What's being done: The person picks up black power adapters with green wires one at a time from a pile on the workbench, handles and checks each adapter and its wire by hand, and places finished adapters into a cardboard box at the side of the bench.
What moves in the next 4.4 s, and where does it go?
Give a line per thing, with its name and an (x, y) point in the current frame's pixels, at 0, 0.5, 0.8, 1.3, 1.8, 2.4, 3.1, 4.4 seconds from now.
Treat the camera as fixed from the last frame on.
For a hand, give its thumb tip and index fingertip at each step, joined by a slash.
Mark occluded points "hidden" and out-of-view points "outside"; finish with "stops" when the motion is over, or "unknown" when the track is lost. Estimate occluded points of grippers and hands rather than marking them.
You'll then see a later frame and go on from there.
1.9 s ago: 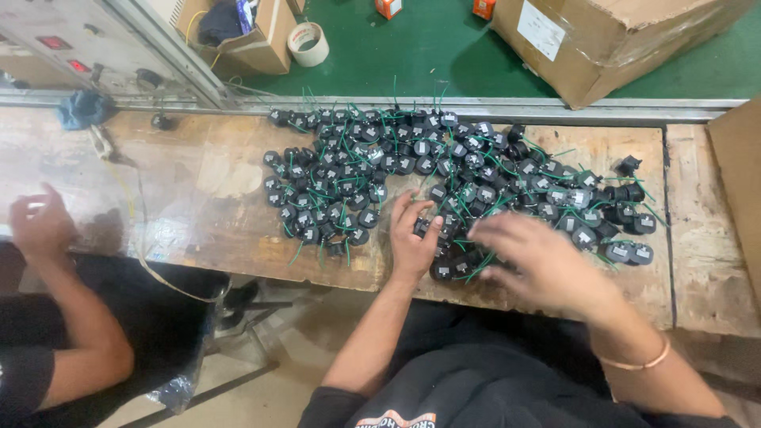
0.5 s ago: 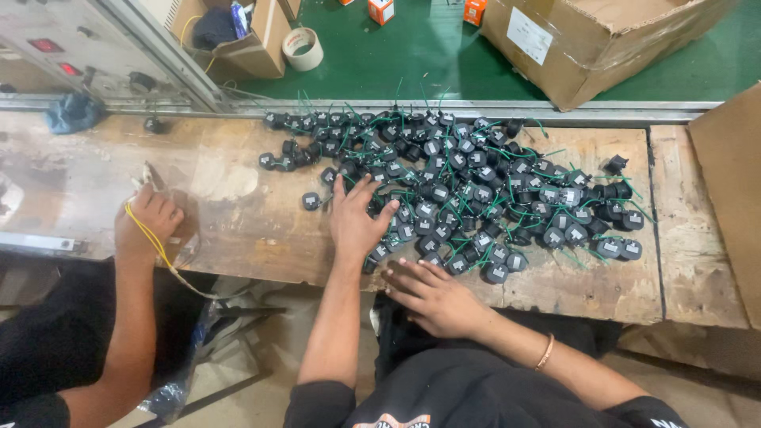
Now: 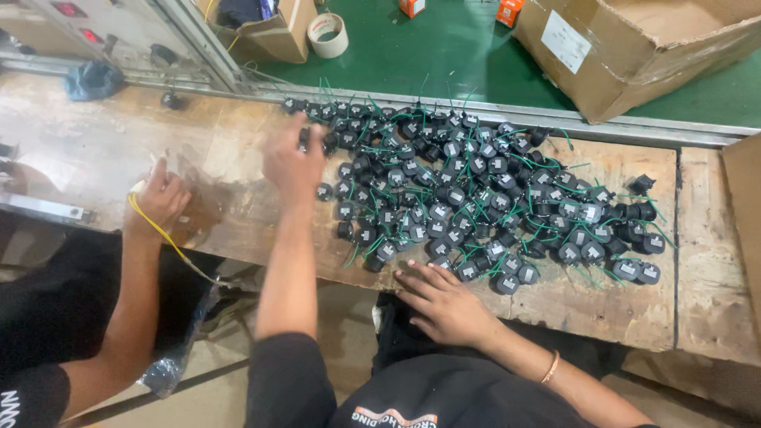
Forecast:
black adapter with green wire: hidden hidden hidden (345, 244) (344, 247) (463, 302) (467, 312) (477, 302)
left hand: (323, 118)/(307, 104) (347, 128)/(340, 102) (347, 165)/(341, 137) (299, 215)/(298, 199) (338, 258)/(345, 245) (455, 275)/(457, 267) (479, 301)/(469, 295) (474, 296)/(476, 289)
right hand: (417, 324)/(400, 292) (413, 328)/(399, 291) (412, 330)/(398, 293) (427, 323)/(421, 311) (492, 341)/(486, 332) (462, 319)/(456, 278) (455, 323)/(455, 289) (461, 306)/(461, 285)

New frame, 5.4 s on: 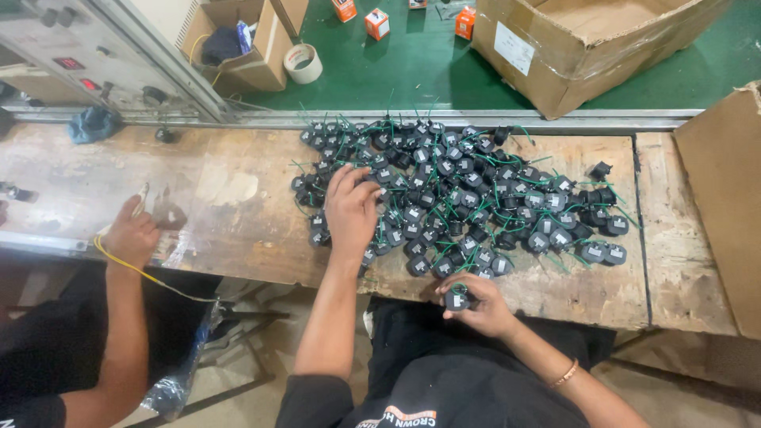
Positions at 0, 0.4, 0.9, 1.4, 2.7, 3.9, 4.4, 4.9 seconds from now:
black adapter with green wire: (457, 300) (461, 289) (460, 294) (472, 302) (482, 307) (480, 308) (493, 295) (497, 290)
black adapter with green wire: hidden hidden (416, 248) (420, 265) (461, 294) (453, 306) (470, 293) (482, 279)
black adapter with green wire: hidden hidden hidden hidden hidden hidden (362, 197) (460, 286)
left hand: (375, 193)/(377, 187) (444, 270)/(448, 261) (452, 287)/(454, 278) (436, 264)/(426, 256) (456, 280)/(460, 276) (375, 217)/(376, 208) (354, 190)/(363, 183) (461, 268)/(464, 261)
right hand: (443, 313)/(444, 291) (448, 299)/(450, 258) (447, 307)/(447, 273) (449, 315)/(458, 293) (452, 316)/(454, 280) (452, 326)/(448, 296) (478, 307)/(456, 286) (476, 293)/(467, 261)

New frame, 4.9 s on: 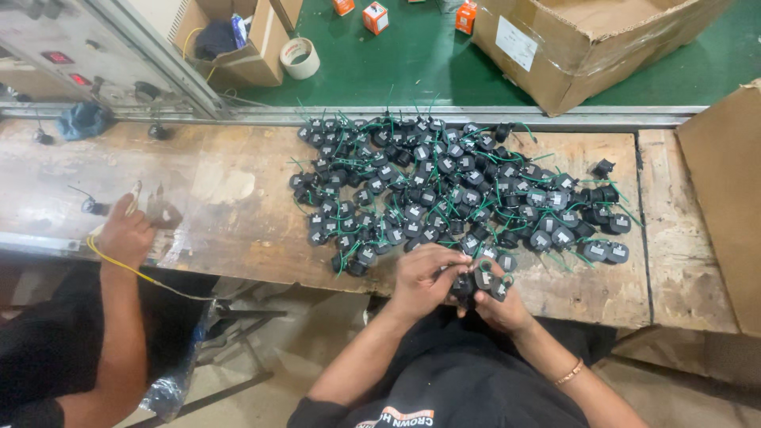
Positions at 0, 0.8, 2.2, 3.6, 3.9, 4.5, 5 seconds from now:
black adapter with green wire: (499, 289) (496, 292) (503, 286) (509, 284) (500, 288) (500, 287) (488, 300)
black adapter with green wire: (463, 285) (458, 300) (469, 283) (478, 301) (462, 298) (473, 289) (457, 306)
black adapter with green wire: hidden hidden (394, 197) (403, 191) (438, 246) (464, 268) (444, 285)
left hand: (463, 268)/(467, 261) (462, 288)/(444, 282) (463, 261)/(466, 255) (410, 197)/(412, 190) (423, 235)/(426, 226) (463, 286)/(470, 278) (469, 297)/(452, 280)
right hand: (479, 292)/(468, 260) (469, 299)/(463, 274) (479, 298)/(482, 257) (493, 296)/(483, 256) (486, 300)/(471, 251) (482, 299)/(470, 248) (467, 311)/(458, 259)

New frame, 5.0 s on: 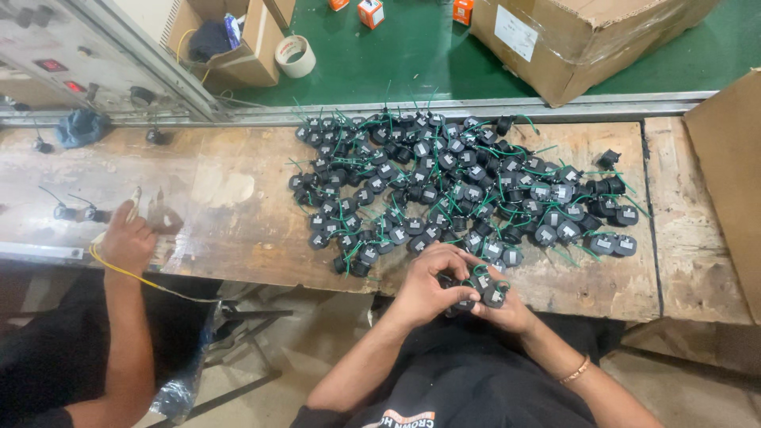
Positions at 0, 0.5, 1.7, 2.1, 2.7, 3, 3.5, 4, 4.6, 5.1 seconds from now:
black adapter with green wire: (495, 296) (493, 291) (658, 290) hidden hidden hidden hidden hidden hidden hidden
black adapter with green wire: (482, 281) (480, 273) (617, 273) hidden hidden hidden hidden hidden hidden hidden
black adapter with green wire: (449, 283) (451, 281) (585, 265) hidden hidden hidden hidden hidden hidden hidden
black adapter with green wire: hidden hidden (419, 249) (419, 249) (419, 249) (421, 251) (423, 257) (444, 264) (456, 287) (459, 300)
left hand: (475, 295)/(458, 278) (474, 280)/(458, 271) (427, 256)/(418, 245) (429, 254)/(420, 244) (428, 254)/(418, 243) (425, 261)/(431, 251) (428, 257)/(428, 245) (432, 258)/(433, 253) (453, 288)/(442, 280) (430, 267)/(421, 250)
right hand: (473, 308)/(463, 255) (472, 302)/(465, 248) (606, 295)/(634, 229) (709, 165)/(755, 115) (713, 152)/(723, 135) (559, 253)/(559, 245) (440, 320)/(434, 315) (452, 299)/(448, 259) (440, 306)/(441, 282) (441, 316)/(439, 289)

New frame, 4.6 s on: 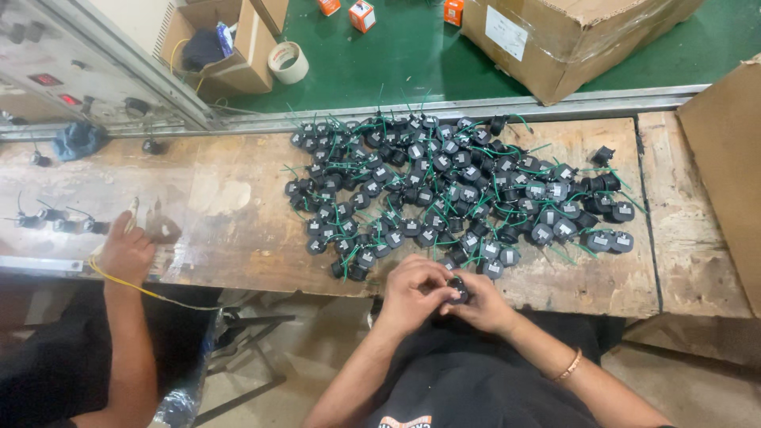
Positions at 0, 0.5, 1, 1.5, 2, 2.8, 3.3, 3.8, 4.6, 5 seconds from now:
black adapter with green wire: (455, 289) (458, 302) (458, 293) (455, 293) (455, 297) (458, 304) (463, 290) (468, 288) (460, 295) (471, 287)
black adapter with green wire: hidden (422, 274) (435, 277) (441, 286) hidden hidden hidden hidden hidden hidden
black adapter with green wire: hidden hidden hidden (427, 235) (421, 239) (444, 285) hidden hidden hidden hidden
black adapter with green wire: hidden hidden hidden hidden hidden (426, 236) (424, 251) (426, 243) (445, 294) (462, 284)
left hand: (453, 290)/(441, 283) (429, 269)/(419, 253) (433, 280)/(420, 245) (446, 292)/(446, 285) (440, 251)/(432, 241) (461, 280)/(449, 269) (422, 222)/(422, 206) (427, 246)/(426, 234) (446, 288)/(438, 281) (431, 240)/(423, 235)
right hand: (440, 308)/(440, 285) (442, 318)/(438, 291) (441, 306)/(444, 266) (446, 309)/(446, 286) (445, 309)/(444, 292) (446, 312)/(444, 292) (451, 294)/(443, 286) (450, 295)/(448, 277) (443, 303)/(446, 278) (455, 302)/(463, 278)

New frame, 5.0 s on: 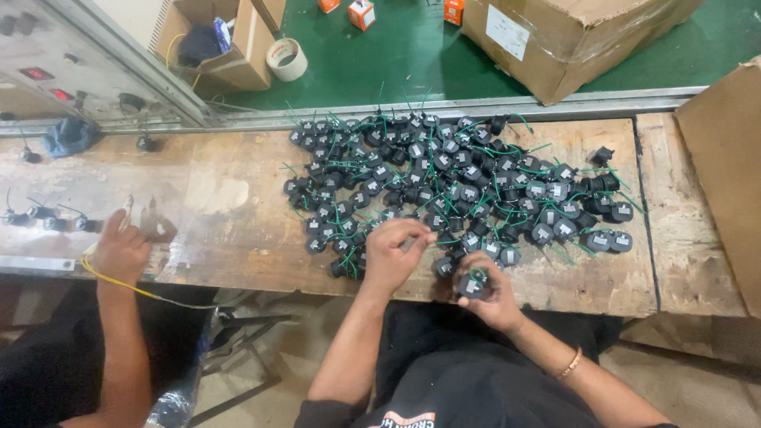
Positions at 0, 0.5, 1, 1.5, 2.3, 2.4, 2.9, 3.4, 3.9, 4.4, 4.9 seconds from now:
black adapter with green wire: (473, 287) (486, 297) (481, 303) (482, 304) (495, 280) (493, 280) (494, 280) (499, 280) (494, 282) stops
black adapter with green wire: (410, 232) (425, 245) (463, 292) (461, 296) (479, 272) (476, 269) (478, 267) (484, 265) (478, 272) stops
black adapter with green wire: hidden hidden hidden hidden (443, 265) (450, 270) (455, 281) (467, 290) (465, 299) (461, 287) (456, 294)
black adapter with green wire: hidden hidden hidden hidden hidden (432, 222) (432, 222) (432, 222) (432, 222) (431, 218) (450, 272)
left hand: (434, 240)/(426, 234) (424, 245)/(425, 234) (453, 291)/(457, 281) (447, 285)/(444, 275) (431, 238)/(433, 232) (442, 254)/(441, 248) (434, 281)/(439, 275) (449, 286)/(451, 279) (461, 282)/(448, 275) (438, 215)/(441, 208) (454, 271)/(457, 267)
right hand: (457, 301)/(465, 277) (457, 304)/(458, 273) (450, 308)/(454, 281) (453, 314)/(453, 286) (489, 289)/(467, 264) (485, 290)/(465, 260) (471, 291)/(465, 264) (477, 289)/(469, 264) (474, 292)/(463, 270) (479, 288)/(464, 262) (471, 299)/(464, 255)

